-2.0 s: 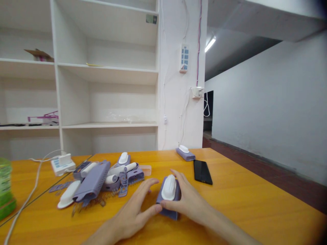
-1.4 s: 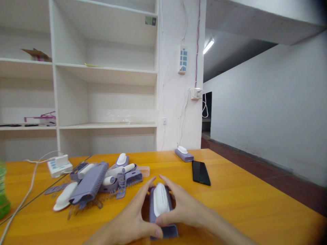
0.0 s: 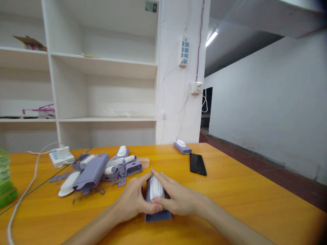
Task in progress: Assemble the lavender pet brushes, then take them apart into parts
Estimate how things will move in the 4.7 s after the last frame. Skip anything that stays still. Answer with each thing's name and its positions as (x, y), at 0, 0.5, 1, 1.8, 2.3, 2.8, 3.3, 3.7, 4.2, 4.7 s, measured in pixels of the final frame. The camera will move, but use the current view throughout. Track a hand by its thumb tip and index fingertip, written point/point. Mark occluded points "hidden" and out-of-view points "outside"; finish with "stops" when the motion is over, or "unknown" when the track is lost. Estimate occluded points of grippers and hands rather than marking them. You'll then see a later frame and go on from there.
lavender brush body with white bristle pad: (157, 198) (161, 195) (164, 189) (156, 201) (152, 202) (152, 203) (151, 202) (155, 178) (159, 181) (158, 181)
left hand: (157, 208)/(155, 173) (153, 205)/(150, 166) (152, 203)/(151, 165) (158, 223)/(152, 169) (154, 214)/(154, 176) (155, 212)/(154, 178) (155, 207)/(153, 177) (153, 183)/(147, 172) (147, 181)/(148, 171) (149, 187)/(152, 182)
right hand: (154, 205)/(153, 170) (157, 197)/(156, 168) (162, 178)/(159, 171) (157, 219)/(152, 169) (154, 213)/(150, 173) (152, 210)/(151, 175) (152, 210)/(150, 175) (166, 176)/(164, 162) (158, 181)/(164, 163) (160, 196)/(160, 164)

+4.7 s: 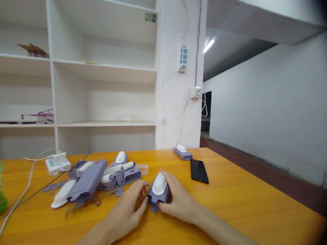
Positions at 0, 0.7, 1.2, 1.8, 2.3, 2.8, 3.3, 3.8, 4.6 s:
lavender brush body with white bristle pad: (159, 191) (160, 200) (159, 202) (156, 206) (150, 202) (150, 204) (150, 204) (153, 206) (155, 208)
left hand: (149, 197)/(152, 192) (153, 207)/(155, 185) (148, 209)/(160, 184) (145, 212)/(159, 192) (137, 205)/(151, 183) (139, 205)/(154, 184) (144, 205)/(156, 186) (148, 210)/(154, 179) (147, 216)/(154, 182)
right hand: (161, 207)/(161, 171) (168, 203)/(159, 181) (167, 207)/(159, 179) (166, 215)/(156, 185) (159, 226)/(152, 194) (151, 227)/(145, 204) (148, 232)/(143, 206) (146, 209)/(156, 175) (147, 216)/(157, 176)

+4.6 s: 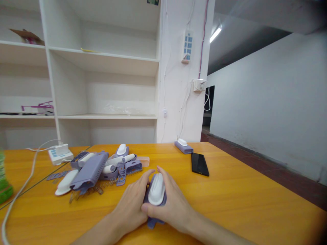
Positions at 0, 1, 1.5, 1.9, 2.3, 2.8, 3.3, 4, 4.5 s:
lavender brush body with white bristle pad: (156, 197) (158, 199) (158, 200) (158, 201) (158, 201) (158, 201) (158, 200) (157, 194) (152, 177)
left hand: (148, 205)/(155, 173) (143, 207)/(156, 177) (142, 208)/(157, 177) (143, 207)/(157, 178) (142, 208)/(156, 176) (142, 207)/(156, 176) (143, 208)/(157, 177) (144, 197)/(150, 195) (148, 180)/(156, 193)
right hand: (148, 205)/(158, 168) (151, 196)/(154, 182) (151, 194)/(153, 178) (151, 188)/(152, 182) (153, 184)/(152, 187) (154, 180)/(151, 187) (157, 177)/(155, 189) (177, 159)/(171, 169) (175, 159)/(168, 173)

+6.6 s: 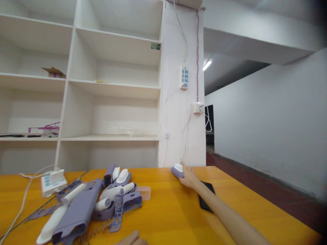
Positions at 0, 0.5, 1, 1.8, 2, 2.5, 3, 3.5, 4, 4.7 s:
lavender brush body with white bristle pad: (178, 171) outside outside (169, 244) (179, 217) (173, 237) (163, 238) (162, 241) (163, 238) (164, 235)
translucent plastic cap: hidden outside outside outside (125, 232) (125, 229) (125, 225) stops
white lint roller: hidden hidden hidden hidden (160, 217) outside outside outside outside outside
lavender end cap: hidden (209, 239) (200, 236) (188, 233) (196, 216) (191, 230) (182, 220) (174, 212) stops
right hand: (180, 174)/(182, 168) outside/(190, 202) outside/(157, 224) outside/(167, 217) outside/(177, 200) outside/(171, 217) outside/(162, 217) outside/(155, 218) outside/(156, 217) outside/(157, 216)

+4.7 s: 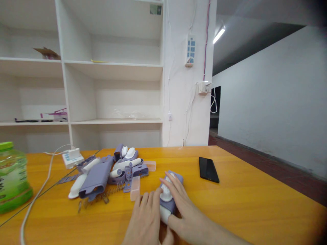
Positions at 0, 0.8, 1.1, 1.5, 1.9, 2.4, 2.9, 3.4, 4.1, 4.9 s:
lavender brush body with white bristle pad: (168, 195) (167, 196) (167, 195) (168, 194) (169, 194) (170, 194) (168, 193) (162, 203) (164, 203) (164, 207)
white lint roller: (165, 214) (163, 214) (163, 213) (158, 218) hidden hidden hidden (121, 192) stops
lavender end cap: (177, 178) (177, 178) (177, 178) (178, 178) (178, 177) (176, 177) (178, 177) (178, 193) (183, 194) (187, 202)
left hand: (161, 226)/(163, 193) (162, 223)/(164, 192) (166, 222)/(163, 193) (152, 234)/(163, 193) (145, 233)/(163, 196) (131, 182)/(138, 173) (130, 184)/(138, 174) (158, 220)/(157, 183) (154, 225)/(155, 181) (154, 231)/(156, 190)
right hand: (166, 215)/(162, 182) (170, 217)/(161, 184) (171, 217)/(162, 183) (175, 218)/(163, 181) (175, 211)/(165, 180) (176, 204)/(171, 174) (176, 202)/(174, 171) (174, 184)/(175, 176) (181, 186)/(183, 194) (185, 196)/(190, 204)

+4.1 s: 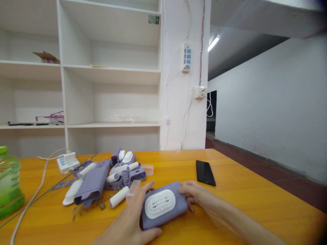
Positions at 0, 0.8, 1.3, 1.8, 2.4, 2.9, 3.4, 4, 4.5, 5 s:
lavender brush body with white bristle pad: (161, 207) (161, 211) (158, 211) (158, 205) (152, 199) (153, 202) (154, 194) (154, 192) stops
lavender end cap: (180, 198) (184, 206) (182, 205) (181, 198) (190, 185) (201, 176) (202, 177) (185, 202) (187, 200) (187, 200)
metal coil spring: hidden hidden hidden hidden (178, 188) (186, 184) (190, 196) (169, 214) (167, 217) (165, 219)
thin lavender plate: hidden hidden hidden hidden hidden (175, 191) (184, 213) (156, 234) (155, 225) (157, 223)
left hand: (151, 230)/(152, 185) (151, 236)/(153, 194) (149, 235)/(152, 193) (150, 228)/(151, 189) (146, 218)/(145, 184) (146, 218)/(147, 186) (151, 211)/(148, 177) outside/(164, 217) outside/(155, 215) (162, 241)/(157, 219)
right hand: (178, 189)/(179, 198) (182, 199)/(186, 208) (178, 201)/(172, 202) (176, 191)/(178, 199) (187, 175)/(192, 185) (197, 168)/(198, 173) (199, 167)/(192, 174) (184, 190)/(180, 184) (162, 231)/(155, 219) (166, 229)/(159, 221)

